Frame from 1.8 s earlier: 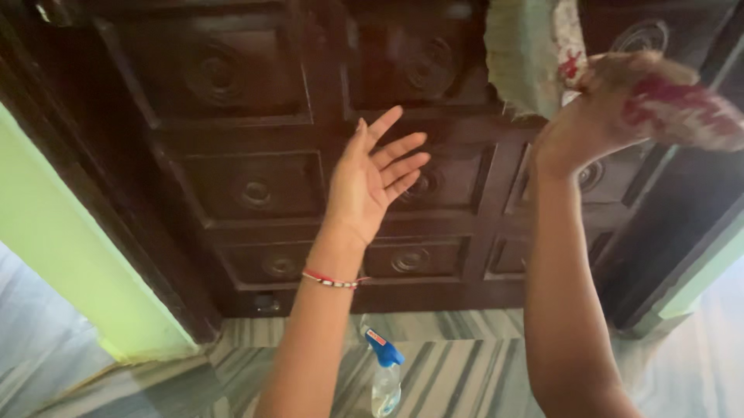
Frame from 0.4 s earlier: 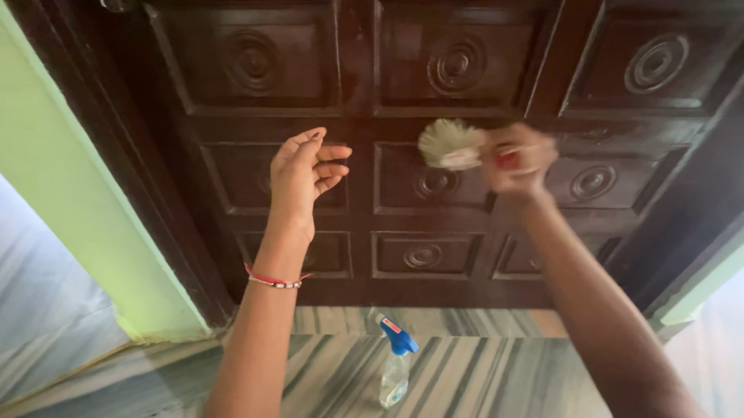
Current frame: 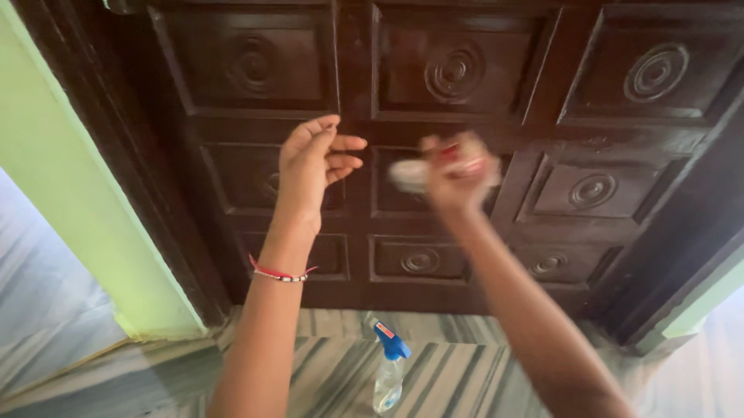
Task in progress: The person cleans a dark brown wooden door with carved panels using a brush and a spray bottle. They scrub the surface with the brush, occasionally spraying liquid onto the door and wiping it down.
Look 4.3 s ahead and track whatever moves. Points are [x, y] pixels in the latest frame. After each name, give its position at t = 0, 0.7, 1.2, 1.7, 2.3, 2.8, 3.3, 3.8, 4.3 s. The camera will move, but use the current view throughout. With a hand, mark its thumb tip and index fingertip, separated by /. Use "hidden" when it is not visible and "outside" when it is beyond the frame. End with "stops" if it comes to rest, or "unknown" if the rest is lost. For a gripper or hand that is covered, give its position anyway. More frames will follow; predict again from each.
wide paintbrush with red handle: [428, 172] [441, 151] [429, 160] [409, 166] [346, 133] [338, 109] [344, 52] [340, 85] [296, 118]
left hand: [325, 128]/[338, 120] [322, 117]/[329, 110] [325, 111]/[345, 142] [375, 160]/[393, 186] [334, 145]/[346, 142] [348, 131]/[360, 128] [316, 138]/[303, 143] [294, 125]/[274, 121] [262, 121]/[233, 114]
right hand: [429, 150]/[442, 159] [419, 166]/[431, 177] [382, 175]/[404, 187] [341, 228]/[355, 210] [339, 224]/[303, 200] [356, 145]/[342, 171] [364, 130]/[362, 68] [379, 159]/[359, 112] [365, 140]/[314, 112]

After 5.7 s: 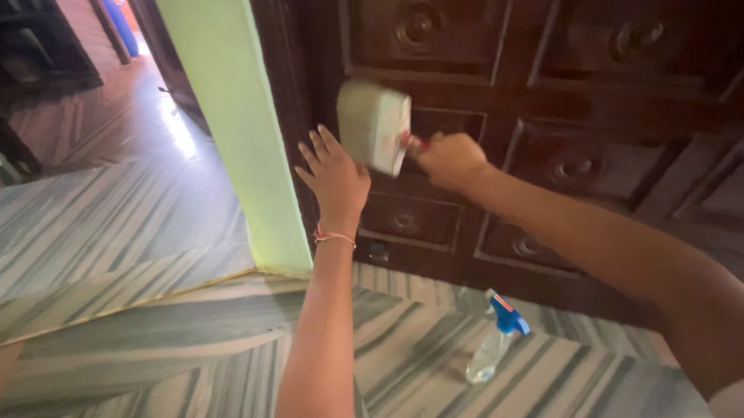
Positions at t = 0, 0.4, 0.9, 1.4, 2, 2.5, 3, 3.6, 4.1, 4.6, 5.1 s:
wide paintbrush with red handle: [389, 132] [382, 73] [364, 139] [434, 86] outside outside [550, 13] outside outside outside outside
left hand: [358, 165]/[319, 129] [396, 214]/[357, 179] [369, 162]/[328, 130] [396, 132]/[365, 88] [544, 131]/[525, 83] [594, 135]/[575, 85] [539, 126]/[517, 91] [560, 124]/[538, 81] [546, 118]/[529, 81] [534, 150]/[520, 121] [556, 165]/[544, 134]
right hand: [436, 162]/[405, 136] [433, 101]/[399, 73] [399, 167]/[382, 147] [489, 115]/[453, 92] outside outside [603, 67]/[585, 10] outside [485, 26]/outside outside outside

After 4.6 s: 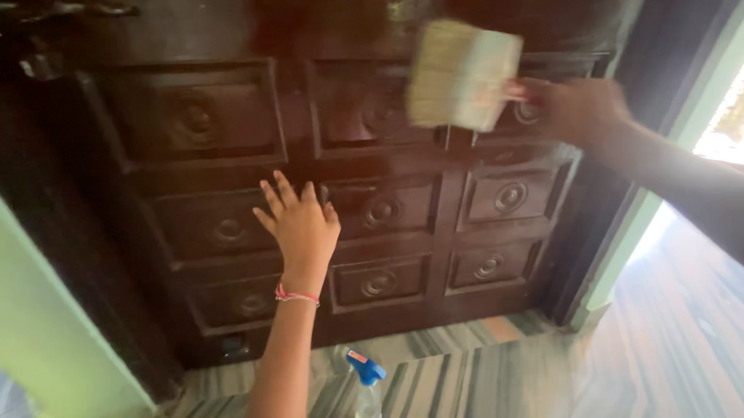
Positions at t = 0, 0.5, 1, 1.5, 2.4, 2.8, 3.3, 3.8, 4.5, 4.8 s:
wide paintbrush with red handle: [485, 81] [672, 114] [411, 174] [413, 167] [525, 179] [445, 194] [616, 185] [380, 207] [509, 160] [631, 154]
left hand: [326, 207]/[306, 184] [351, 213]/[333, 189] [345, 205]/[325, 176] [326, 191]/[294, 158] [375, 183]/[348, 149] [379, 186]/[355, 150] [360, 184]/[333, 152] [338, 184]/[311, 152] [325, 172]/[290, 139] [315, 169]/[281, 136]
right hand: [530, 121]/[519, 82] [651, 163]/[646, 144] [458, 207]/[454, 195] [456, 198]/[444, 181] [522, 220]/[527, 222] [484, 227]/[477, 210] [606, 200]/[611, 221] [390, 247]/[390, 256] [541, 171]/[517, 171] [598, 158]/[587, 161]

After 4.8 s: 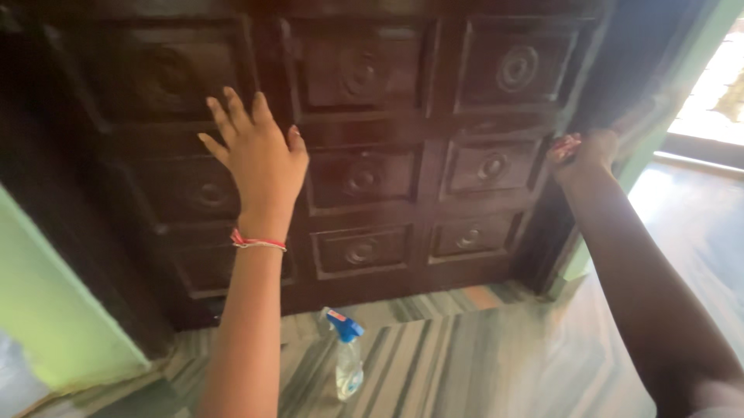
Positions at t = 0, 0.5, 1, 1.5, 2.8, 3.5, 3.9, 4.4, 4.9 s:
wide paintbrush with red handle: [622, 125] [288, 160] [285, 123] [503, 63] [348, 181] [602, 173] [388, 234] [524, 203] [507, 202]
left hand: [290, 131]/[254, 95] [229, 169]/[193, 138] [206, 174]/[170, 151] [238, 149]/[202, 124] [329, 151]/[312, 129] [395, 142]/[370, 107] [398, 149]/[376, 113] [354, 153]/[328, 118] [383, 139]/[358, 103]
right hand: [589, 129]/[577, 133] [282, 195]/[278, 203] [322, 128]/[303, 135] [535, 72]/[508, 72] [353, 236]/[348, 227] [585, 197]/[590, 206] [411, 254]/[405, 257] [543, 222]/[533, 225] [502, 227]/[501, 234]

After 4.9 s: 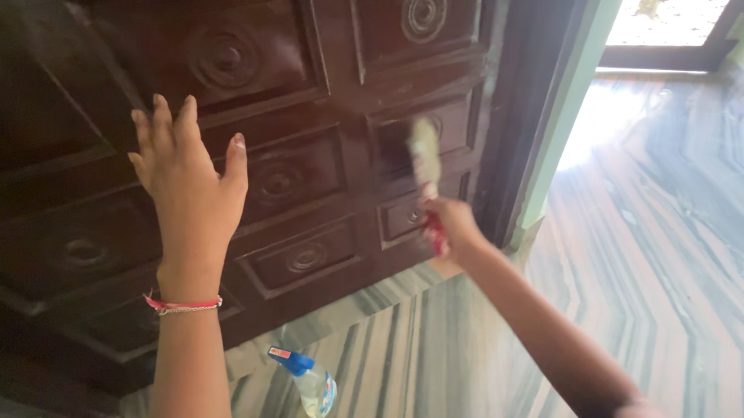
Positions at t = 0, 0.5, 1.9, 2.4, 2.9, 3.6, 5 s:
wide paintbrush with red handle: [428, 174] [507, 166] [301, 176] [387, 120] [511, 82] [95, 227] [376, 128]
left hand: [238, 141]/[186, 98] [247, 134]/[198, 91] [212, 112]/[147, 62] [213, 131]/[151, 80] [244, 113]/[186, 58] [41, 170]/outside [127, 186]/[78, 168]
right hand: [428, 204]/[428, 212] [491, 185]/[492, 192] [276, 213]/[292, 214] [431, 119]/[406, 136] [506, 110]/[507, 111] [89, 288]/[106, 296] [342, 163]/[333, 169]

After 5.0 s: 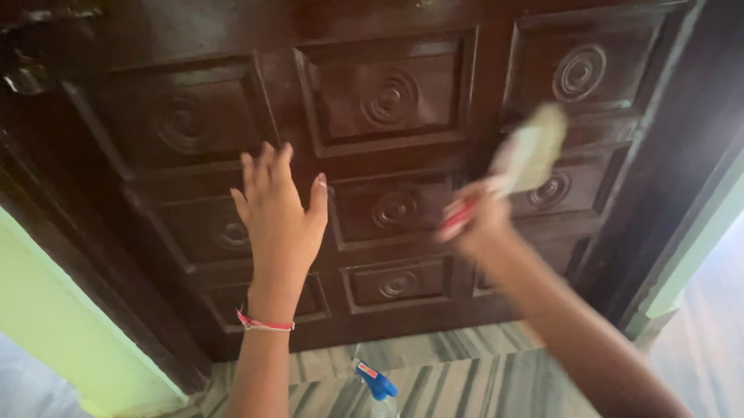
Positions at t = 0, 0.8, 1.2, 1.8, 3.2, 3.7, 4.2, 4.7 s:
wide paintbrush with red handle: [518, 165] [226, 203] [175, 229] [346, 207] [398, 64] [385, 188] [463, 138] [517, 82]
left hand: [321, 181]/[290, 160] [258, 208]/[262, 223] [215, 211]/[216, 223] [384, 225]/[402, 224] [330, 164]/[357, 183] [352, 165]/[358, 198] [344, 156]/[330, 149] [391, 167]/[379, 154]
right hand: [474, 192]/[464, 197] [249, 234]/[262, 244] [320, 249]/[328, 232] [407, 157]/[404, 155] [407, 175]/[416, 100] [428, 236]/[404, 195] [480, 199]/[479, 166] [554, 162]/[543, 108]

